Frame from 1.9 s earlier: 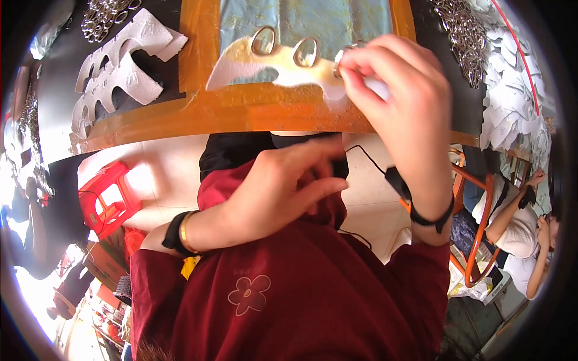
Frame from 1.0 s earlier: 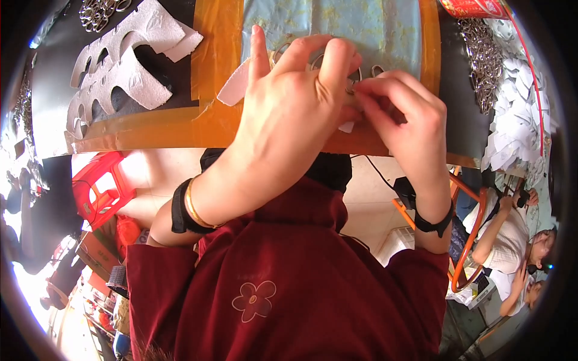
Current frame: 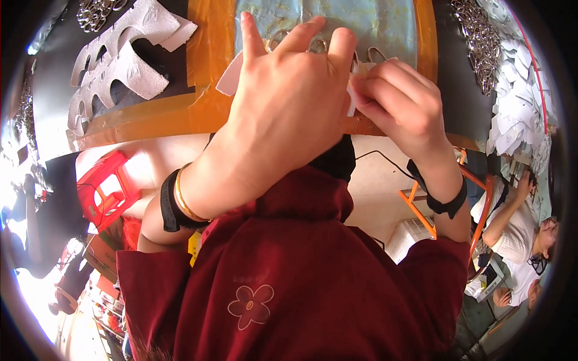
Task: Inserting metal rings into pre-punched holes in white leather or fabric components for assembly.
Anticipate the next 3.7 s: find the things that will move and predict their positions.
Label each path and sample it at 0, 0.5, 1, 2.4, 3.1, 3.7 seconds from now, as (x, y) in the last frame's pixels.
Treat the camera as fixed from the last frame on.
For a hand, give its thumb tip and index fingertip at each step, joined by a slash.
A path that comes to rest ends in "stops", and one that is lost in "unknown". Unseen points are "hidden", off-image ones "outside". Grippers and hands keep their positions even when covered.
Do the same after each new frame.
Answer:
white leather shoe piece with rings: (352, 90) (346, 92) (348, 90) (348, 86) (333, 84) (339, 88)
left hand: (333, 76)/(336, 55) (342, 75)/(362, 44) (332, 78)/(345, 43) (331, 77)/(341, 73) (318, 71)/(351, 67) (311, 89)/(335, 82)
right hand: (358, 96)/(366, 86) (357, 86)/(367, 82) (360, 88)/(371, 81) (332, 117)/(338, 86) (333, 122)/(341, 89) (347, 96)/(357, 88)

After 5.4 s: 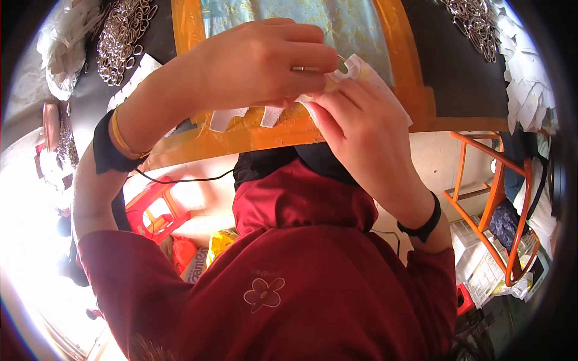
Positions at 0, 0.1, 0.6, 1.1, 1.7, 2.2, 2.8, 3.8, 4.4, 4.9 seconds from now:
white leather shoe piece with rings: (305, 97) (302, 96) (304, 95) (304, 97) (305, 99) (305, 99) (320, 99) (327, 102) stops
oval metal ring: (305, 70) (307, 72) (314, 80) (311, 71) (311, 75) (309, 75) (322, 70) (317, 70) stops
left hand: (295, 96)/(311, 83) (289, 98)/(307, 84) (307, 90)/(326, 75) (281, 92)/(307, 75) (284, 92)/(302, 81) (305, 89)/(300, 51) (307, 86)/(307, 64) (301, 95)/(310, 85) (292, 114)/(303, 101) (297, 109)/(319, 87)
right hand: (318, 103)/(328, 105) (317, 100)/(328, 101) (321, 98)/(326, 97) (324, 101)/(328, 97) (321, 107)/(325, 100) (319, 104)/(325, 97) (326, 79)/(340, 79) (335, 85)/(343, 85) (341, 78)/(352, 76) (333, 84)/(349, 76)

